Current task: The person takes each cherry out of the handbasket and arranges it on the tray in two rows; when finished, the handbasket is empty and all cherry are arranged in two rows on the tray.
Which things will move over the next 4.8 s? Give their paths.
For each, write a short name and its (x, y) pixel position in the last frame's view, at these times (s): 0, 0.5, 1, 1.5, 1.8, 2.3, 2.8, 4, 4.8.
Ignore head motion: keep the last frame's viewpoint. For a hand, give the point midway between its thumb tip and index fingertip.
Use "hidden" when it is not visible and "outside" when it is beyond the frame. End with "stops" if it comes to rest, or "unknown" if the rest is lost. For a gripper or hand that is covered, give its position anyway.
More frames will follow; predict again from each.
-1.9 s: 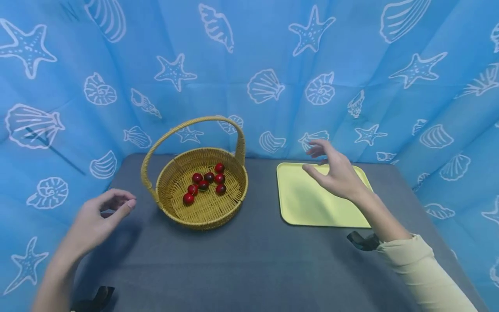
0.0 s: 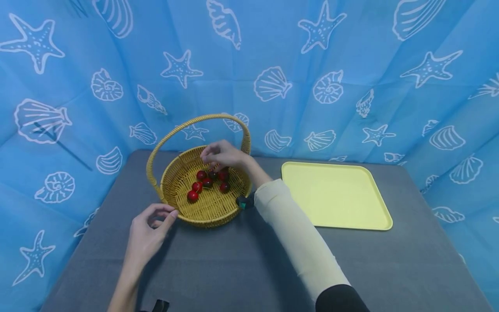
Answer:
dark red cherry: (214, 175) (214, 175) (213, 175) (213, 174) (209, 169) (215, 167) (254, 161) (297, 167) (295, 171)
right hand: (207, 160) (214, 169) (215, 175) (214, 175) (210, 170) (216, 168) (255, 164) (299, 169) (298, 172)

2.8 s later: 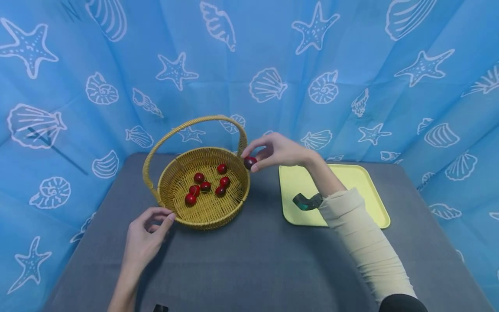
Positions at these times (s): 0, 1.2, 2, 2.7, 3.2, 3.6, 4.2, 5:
dark red cherry: (250, 162) (294, 167) (292, 171) stops
right hand: (252, 165) (296, 169) (296, 173) (293, 162) (270, 164) (242, 165) (209, 169) (197, 166)

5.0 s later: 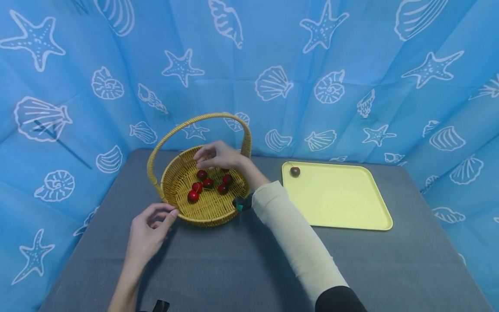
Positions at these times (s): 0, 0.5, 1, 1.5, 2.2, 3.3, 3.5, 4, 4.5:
red cherry: (202, 175) (202, 175) (203, 177) (201, 169) (213, 164) (302, 160) (312, 161) (313, 171) (312, 171)
right hand: (201, 163) (205, 172) (205, 177) (204, 169) (216, 166) (304, 162) (313, 164) (316, 172) (314, 171)

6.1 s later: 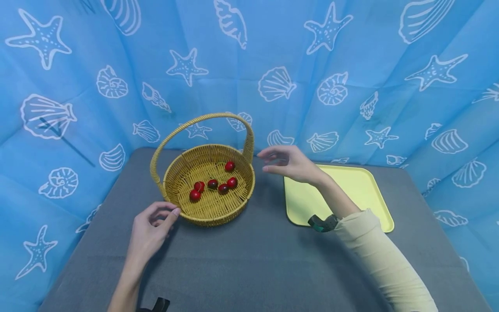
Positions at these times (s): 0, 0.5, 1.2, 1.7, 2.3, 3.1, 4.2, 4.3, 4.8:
red cherry: (229, 166) (229, 166) (229, 166) (222, 167) (214, 174) (213, 170) (248, 165) (259, 164) (302, 165)
right hand: (266, 164) (232, 163) (213, 156) (212, 159) (210, 167) (214, 171) (253, 168) (263, 167) (306, 169)

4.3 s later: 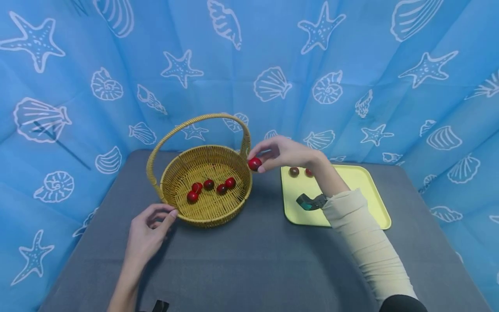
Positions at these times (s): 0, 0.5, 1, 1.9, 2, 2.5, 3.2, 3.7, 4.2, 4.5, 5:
red cherry: (255, 164) (299, 165) (322, 166) (327, 171) stops
right hand: (260, 167) (303, 168) (325, 168) (331, 172) (331, 171) (330, 162) (296, 162) (272, 167) (242, 170) (221, 172) (202, 169)

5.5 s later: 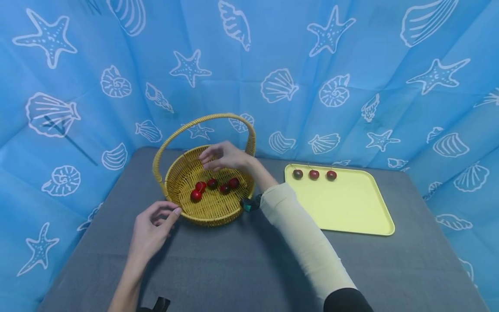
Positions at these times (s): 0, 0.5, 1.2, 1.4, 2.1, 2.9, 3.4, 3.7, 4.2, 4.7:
red cherry: (213, 184) (213, 184) (212, 183) (211, 180) (223, 166) (298, 160) (336, 167) (345, 171) (346, 176) (346, 176)
right hand: (207, 164) (212, 169) (214, 183) (213, 179) (226, 167) (302, 162) (339, 168) (347, 172) (349, 177) (352, 172)

